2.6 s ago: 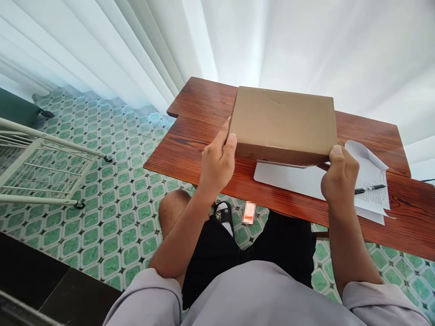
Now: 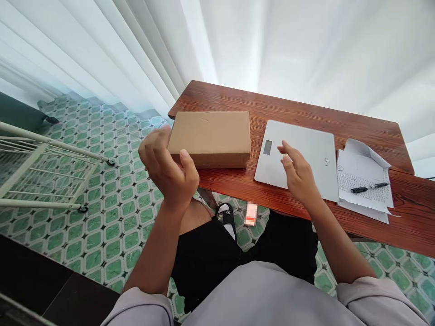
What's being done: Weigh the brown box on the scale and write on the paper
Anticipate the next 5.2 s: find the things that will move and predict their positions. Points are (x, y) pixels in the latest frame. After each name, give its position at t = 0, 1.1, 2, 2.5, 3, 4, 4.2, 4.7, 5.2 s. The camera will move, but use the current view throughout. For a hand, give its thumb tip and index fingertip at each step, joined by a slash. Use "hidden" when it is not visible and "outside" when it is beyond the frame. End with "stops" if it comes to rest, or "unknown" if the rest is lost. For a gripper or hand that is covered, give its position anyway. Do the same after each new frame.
black pen: (369, 187) (363, 186) (428, 215) (425, 212) (421, 212) (423, 211) (423, 212) outside (419, 211)
left hand: (187, 154)/(171, 124) (382, 234)/(391, 229) (371, 234)/(377, 221) (371, 235)/(376, 222) (372, 235)/(376, 223) (371, 236)/(376, 223) (371, 235)/(376, 222) (374, 234)/(376, 223) (354, 293)/(355, 288)
right hand: (284, 157)/(280, 141) (376, 186)/(368, 178) (407, 196)/(394, 193) (386, 192)/(386, 204) (381, 193)/(383, 204) (383, 192)/(383, 203) (382, 193)/(383, 204) (395, 190)/(394, 202) (394, 188)/(383, 195)

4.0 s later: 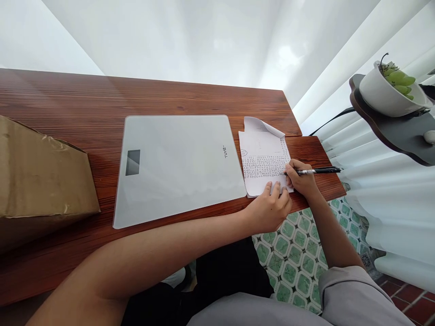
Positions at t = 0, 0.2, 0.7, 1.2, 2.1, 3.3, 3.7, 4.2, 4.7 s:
brown cardboard box: (33, 182) (33, 182) (33, 182) (33, 182) (33, 182) (33, 182) (33, 182) (33, 182) outside
black pen: (312, 171) (312, 171) (319, 165) (310, 172) (260, 158) hidden hidden (248, 170) (248, 170)
left hand: (286, 213)/(288, 196) (286, 213)/(288, 195) (287, 211)/(288, 196) (282, 294)/(285, 280) (211, 279)/(214, 276) unknown
right hand: (285, 165)/(288, 175) (284, 166)/(288, 176) (291, 160)/(294, 171) (290, 159)/(287, 166) (258, 152)/(252, 148) (191, 157)/(185, 147) (67, 180)/(58, 170) outside outside/(21, 184)

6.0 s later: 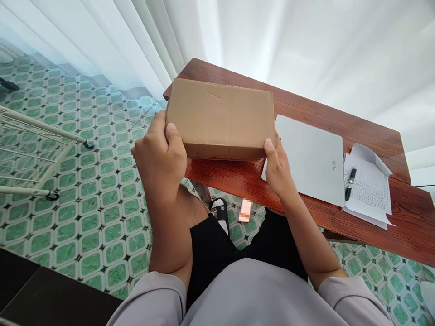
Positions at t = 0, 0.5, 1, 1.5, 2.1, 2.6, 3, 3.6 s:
brown cardboard box: (221, 119) (277, 112) (360, 127) (365, 145) (352, 153) (350, 154) (353, 154) (379, 155)
left hand: (170, 127)/(174, 112) (221, 117)/(222, 96) (309, 121)/(297, 102) (324, 135)/(310, 122) (314, 142)/(301, 132) (313, 144)/(299, 134) (303, 135)/(294, 130) (272, 135)/(263, 145)
right hand: (268, 139)/(264, 120) (328, 143)/(316, 121) (404, 161)/(377, 144) (408, 173)/(383, 154) (395, 174)/(368, 158) (393, 175)/(364, 161) (403, 177)/(366, 162) (371, 211)/(359, 204)

